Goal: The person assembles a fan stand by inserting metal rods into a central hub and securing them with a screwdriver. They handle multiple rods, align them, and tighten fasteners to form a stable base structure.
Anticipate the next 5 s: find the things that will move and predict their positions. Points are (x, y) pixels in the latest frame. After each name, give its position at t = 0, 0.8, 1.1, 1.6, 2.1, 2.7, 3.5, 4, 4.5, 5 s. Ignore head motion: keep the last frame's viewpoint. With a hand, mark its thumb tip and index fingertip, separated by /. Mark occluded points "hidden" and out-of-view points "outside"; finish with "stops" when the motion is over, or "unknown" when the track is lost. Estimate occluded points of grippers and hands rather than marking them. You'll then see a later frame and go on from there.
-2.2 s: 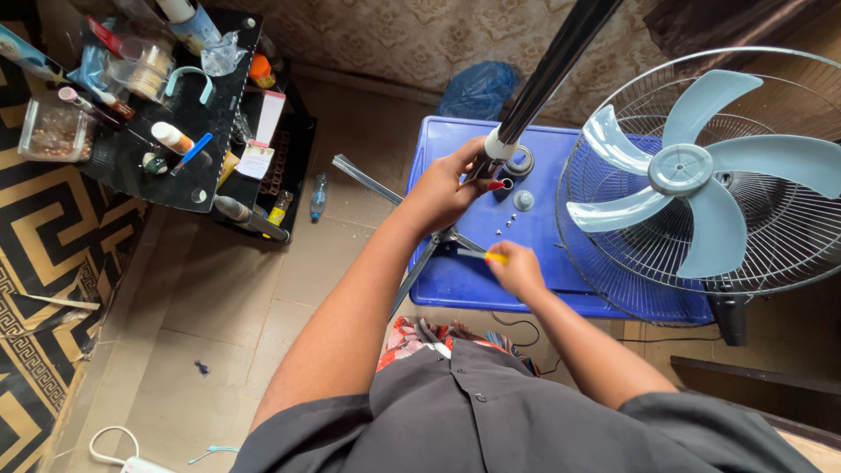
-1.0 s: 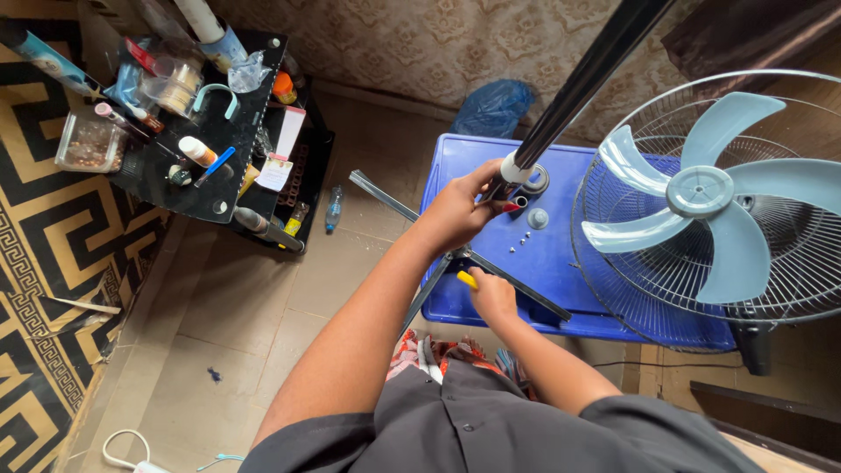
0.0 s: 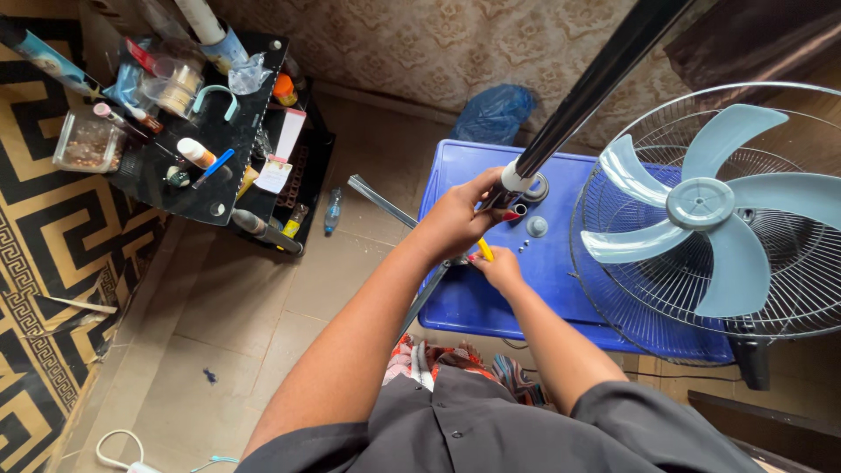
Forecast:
right hand: (474, 260)/(476, 258) (471, 259)/(476, 256) (468, 259)/(477, 254) (466, 260)/(470, 246) (463, 258)/(466, 248) (465, 259)/(471, 251) (476, 240)/(478, 247) (468, 259)/(479, 257) stops

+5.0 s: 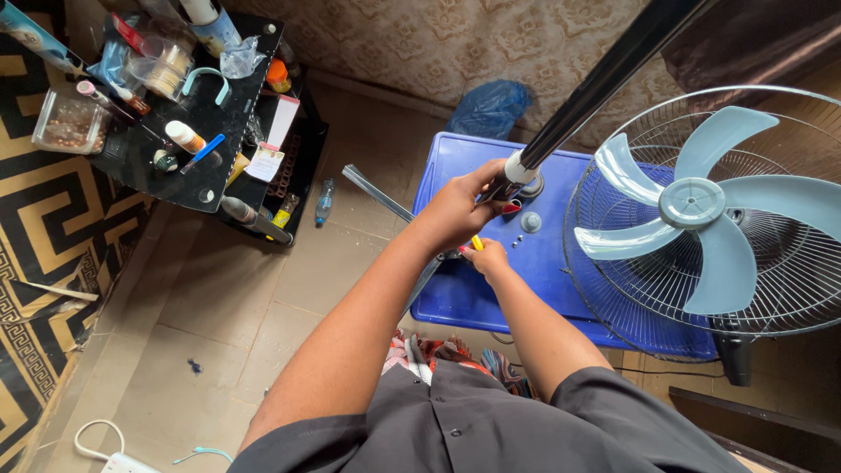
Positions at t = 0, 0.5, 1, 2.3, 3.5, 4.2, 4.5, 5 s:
right hand: (463, 251)/(468, 250) (459, 250)/(468, 250) (459, 250)/(467, 247) (460, 240)/(470, 230) (463, 253)/(467, 246) stops

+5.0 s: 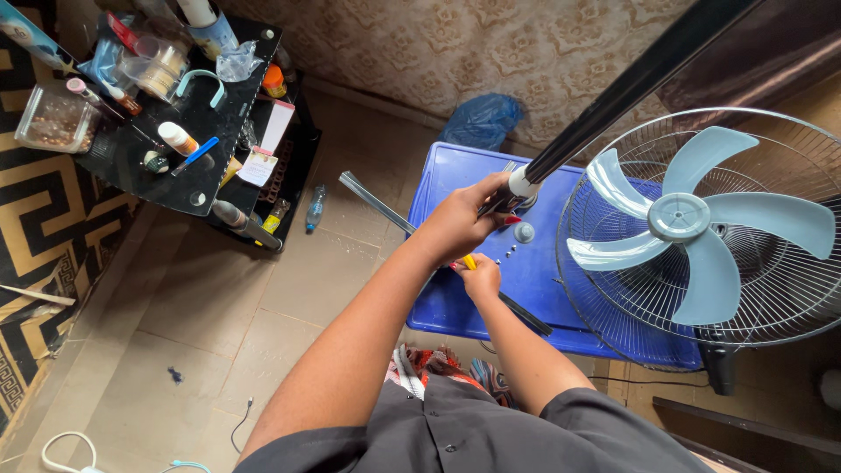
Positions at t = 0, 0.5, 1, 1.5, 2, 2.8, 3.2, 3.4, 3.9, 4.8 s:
yellow-handled screwdriver: (469, 263) (462, 268) (462, 269) (464, 266) (468, 265) (491, 254) (483, 257) stops
right hand: (457, 265)/(461, 259) (456, 269)/(458, 261) (456, 268)/(461, 265) (455, 269)/(460, 259) (455, 267)/(466, 255) (485, 257)/(490, 243) (481, 261)/(481, 248) stops

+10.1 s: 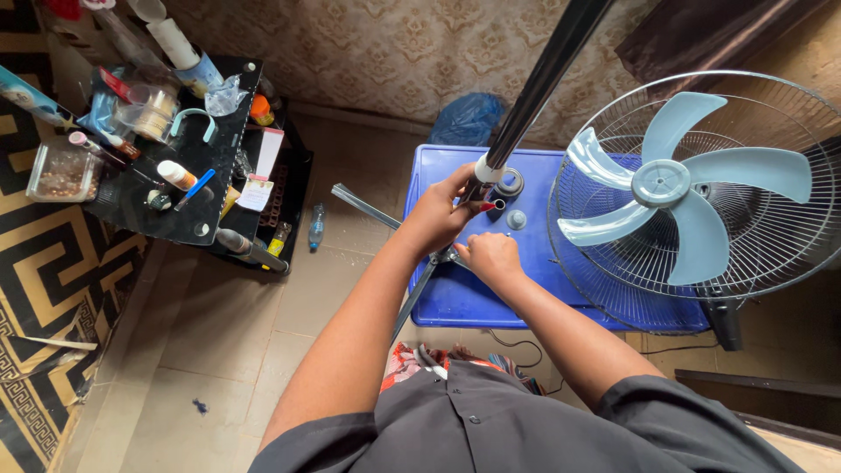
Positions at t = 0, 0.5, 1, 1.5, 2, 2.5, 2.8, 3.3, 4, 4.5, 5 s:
right hand: (456, 248)/(477, 253) (463, 252)/(472, 245) (460, 246)/(474, 231) (459, 254)/(465, 244) (471, 253)/(469, 249) (462, 248)/(479, 252) (466, 249)/(473, 230) (462, 246)/(477, 243) (468, 237)/(469, 226) (476, 243)/(467, 236) (459, 243)/(475, 245)

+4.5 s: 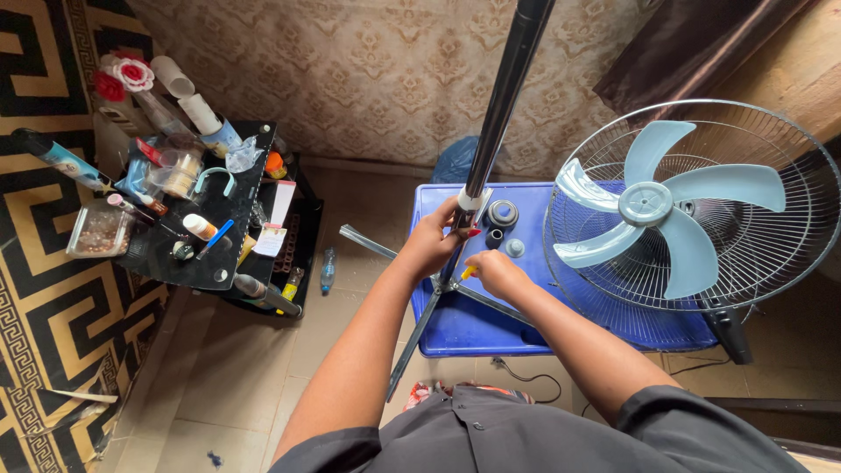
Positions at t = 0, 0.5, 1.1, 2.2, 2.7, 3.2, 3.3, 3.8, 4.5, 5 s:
right hand: (475, 271)/(466, 264) (459, 272)/(475, 273) (467, 278)/(464, 268) (461, 270)/(464, 266) (459, 278)/(471, 272) (453, 273)/(469, 274) (455, 273)/(463, 264) (465, 279)/(471, 273) stops

